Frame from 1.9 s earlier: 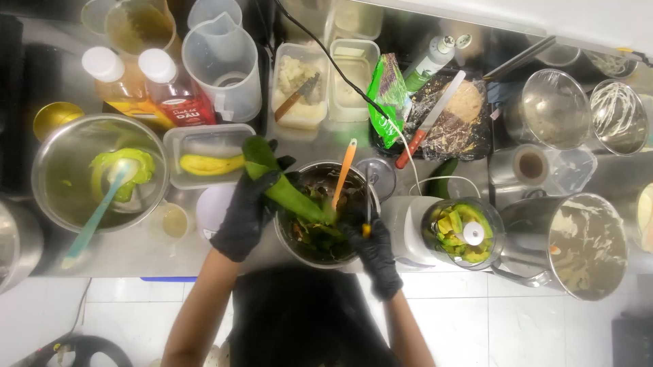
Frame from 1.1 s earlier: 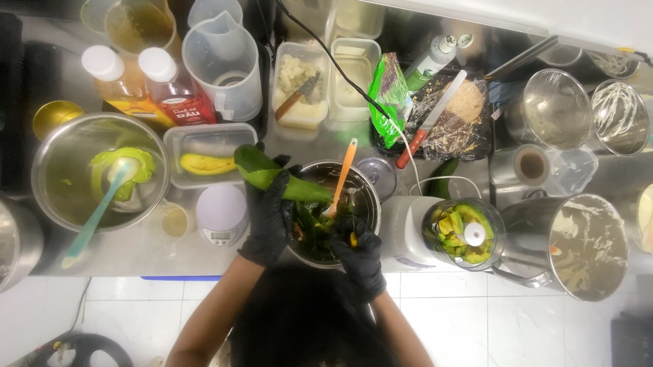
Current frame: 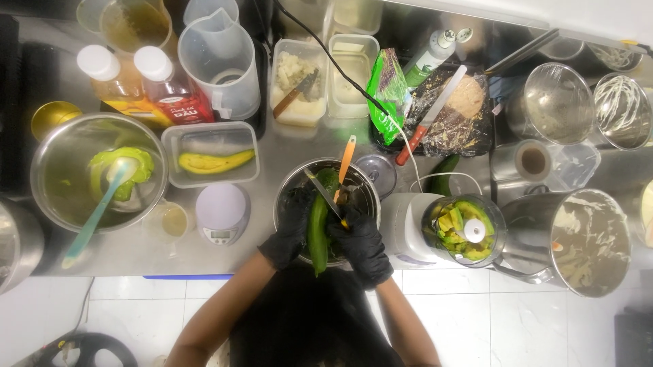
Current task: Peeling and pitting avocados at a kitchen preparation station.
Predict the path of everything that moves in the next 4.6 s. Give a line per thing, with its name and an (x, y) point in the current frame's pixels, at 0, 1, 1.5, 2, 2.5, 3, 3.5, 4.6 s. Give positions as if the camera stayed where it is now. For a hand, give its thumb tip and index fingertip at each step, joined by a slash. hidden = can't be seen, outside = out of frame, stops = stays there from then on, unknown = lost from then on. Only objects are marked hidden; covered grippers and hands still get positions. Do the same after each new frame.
yellow-handled knife: (332, 204) (319, 223) (319, 229) (333, 206) (369, 201) (388, 202) (359, 211) (352, 228)
slender avocado half: (319, 222) (289, 232) (293, 232) (300, 238) (308, 229) (302, 232) (249, 193) (217, 149)
left hand: (310, 186)/(324, 176) (316, 202)/(325, 202) (314, 206)/(325, 204) (314, 211)/(326, 207) (326, 235)/(335, 198) (317, 248)/(333, 205) (263, 181)/(264, 159) (219, 151)/(188, 123)
right hand: (330, 225)/(331, 213) (332, 235)/(328, 214) (331, 230)/(326, 216) (332, 222)/(332, 203) (364, 204)/(363, 204) (386, 195)/(381, 195) (343, 222)/(339, 209) (346, 245)/(342, 234)

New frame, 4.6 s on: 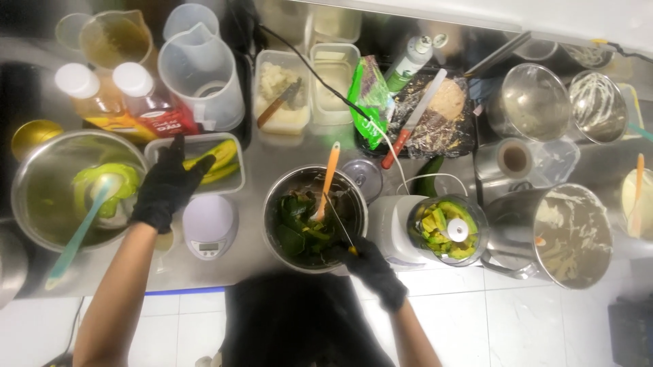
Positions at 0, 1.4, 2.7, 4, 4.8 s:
yellow-handled knife: (345, 234) (477, 225) (356, 231) (350, 235) (360, 204)
long avocado, later its hollow half: (428, 177) (451, 199) (321, 211) (316, 247) (321, 248)
left hand: (211, 162)/(181, 135) (290, 237)/(296, 221) (323, 240)/(314, 199) (314, 271)/(313, 239) (319, 266)/(323, 225)
right hand: (339, 252)/(335, 241) (459, 191)/(455, 186) (367, 245)/(355, 240) (352, 248)/(353, 224) (352, 223)/(347, 214)

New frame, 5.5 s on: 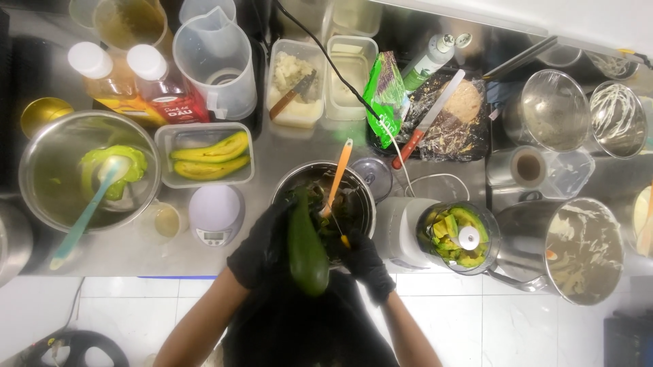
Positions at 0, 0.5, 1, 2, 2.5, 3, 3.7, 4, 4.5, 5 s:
yellow-handled knife: (340, 230) (332, 257) (330, 250) (337, 257) (336, 255) (336, 262) (305, 245) (347, 213) (342, 226) (334, 239)
long avocado, later its hollow half: (306, 245) (315, 206) (321, 211) (322, 199) (319, 194) (317, 215) (325, 217) (331, 211) (320, 191) (306, 179)
left hand: (299, 202)/(323, 195) (292, 161)/(325, 174) (302, 165)/(332, 182) (319, 207)/(328, 187) (320, 202)/(322, 179) (299, 165)/(328, 180) (310, 226)/(321, 192) (327, 227)/(325, 181) (312, 185)/(325, 178) (324, 190)/(307, 144)
right hand: (334, 245)/(333, 233) (343, 271)/(342, 249) (336, 262)/(336, 243) (340, 251)/(334, 236) (340, 247)/(339, 227) (332, 270)/(345, 238) (332, 267)/(334, 224) (356, 222)/(349, 189) (346, 221)/(343, 196) (338, 247)/(334, 233)

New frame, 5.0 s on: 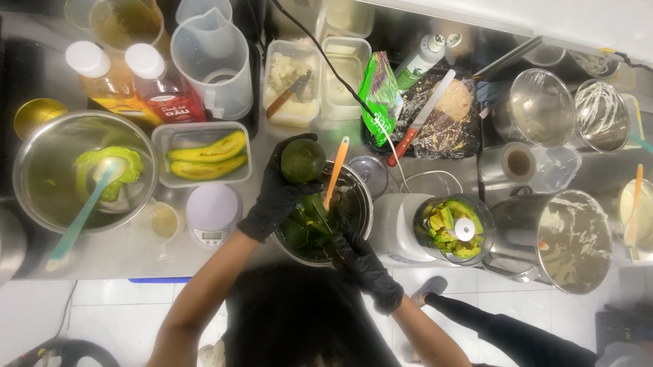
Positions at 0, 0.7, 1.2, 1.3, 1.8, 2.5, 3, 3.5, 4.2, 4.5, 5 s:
yellow-handled knife: (333, 236) (340, 240) (338, 234) (340, 233) (344, 235) (346, 237) (358, 215) (349, 220) (361, 210) stops
long avocado, later its hollow half: (305, 175) (309, 179) (326, 202) (328, 204) (330, 210) (338, 221) (340, 184) (329, 172) (342, 199) (337, 204) (336, 208)
left hand: (323, 186)/(306, 141) (291, 146)/(313, 146) (316, 179)/(343, 179) (317, 181)/(344, 180) (327, 199)/(348, 189) (328, 225)/(330, 163) (332, 211)/(333, 194) (328, 190)/(334, 179) (337, 210)/(343, 198) (337, 219)/(338, 206) (335, 231)/(330, 203)
right hand: (337, 244)/(332, 231) (343, 254)/(348, 220) (343, 245)/(351, 217) (345, 244)/(353, 215) (352, 248)/(356, 217) (355, 253)/(357, 217) (362, 187)/(349, 200) (350, 198)/(337, 200) (341, 229)/(356, 186) (337, 238)/(347, 194) (341, 244)/(339, 215)

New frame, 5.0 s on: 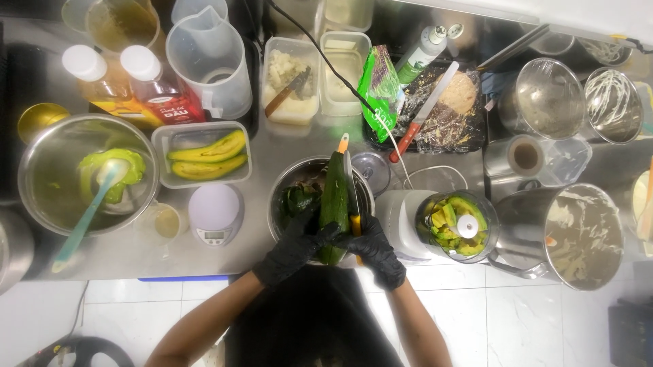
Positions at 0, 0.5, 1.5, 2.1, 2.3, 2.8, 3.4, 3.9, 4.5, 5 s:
yellow-handled knife: (355, 210) (357, 211) (352, 212) (353, 214) (353, 215) (368, 214) (380, 207) (380, 212) (358, 209) (354, 223)
long avocado, later its hollow half: (334, 207) (336, 213) (333, 218) (334, 221) (335, 223) (348, 216) (360, 220) (355, 214) (334, 213) (319, 216)
avocado half with pit: hidden hidden hidden hidden hidden (320, 215) (269, 183) (244, 186) (253, 212) (252, 210)
left hand: (333, 231)/(328, 202) (335, 243)/(335, 203) (334, 250)/(337, 219) (330, 255)/(337, 234) (326, 252)/(333, 234) (311, 243)/(324, 226) (266, 174)/(276, 179) (235, 181)/(244, 188) (253, 208)/(250, 208) (298, 192)/(302, 177)
right hand: (339, 244)/(338, 215) (343, 239)/(339, 224) (345, 244)/(341, 229) (347, 247)/(343, 237) (349, 248)/(341, 233) (367, 245)/(353, 224) (377, 221)/(367, 207) (378, 222)/(365, 210) (357, 222)/(344, 208) (349, 232)/(344, 222)

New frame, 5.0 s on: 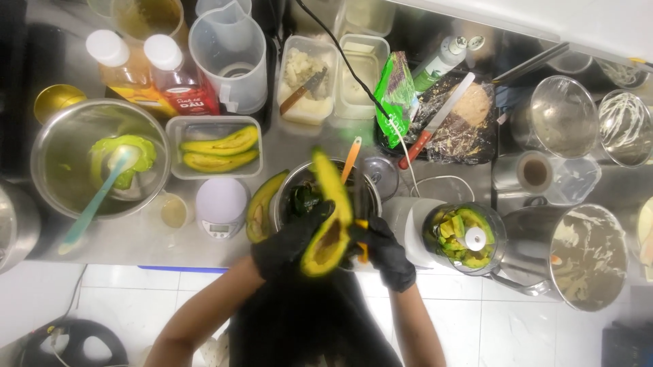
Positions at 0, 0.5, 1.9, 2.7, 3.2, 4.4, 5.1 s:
yellow-handled knife: (362, 226) (322, 210) (351, 207) (363, 210) (346, 215) (345, 222) (353, 211)
long avocado, later its hollow half: (331, 218) (319, 197) (316, 202) (317, 205) (322, 202) (305, 198) (312, 206)
left hand: (311, 193)/(315, 178) (317, 197)/(324, 186) (314, 196)/(327, 195) (316, 198)/(323, 197) (321, 205)/(324, 192) (299, 187)/(315, 182) (303, 185)/(320, 189)
right hand: (357, 235)/(352, 224) (322, 228)/(322, 188) (338, 226)/(339, 209) (348, 230)/(349, 219) (336, 229)/(339, 221) (324, 234)/(329, 221) (335, 239)/(334, 223)

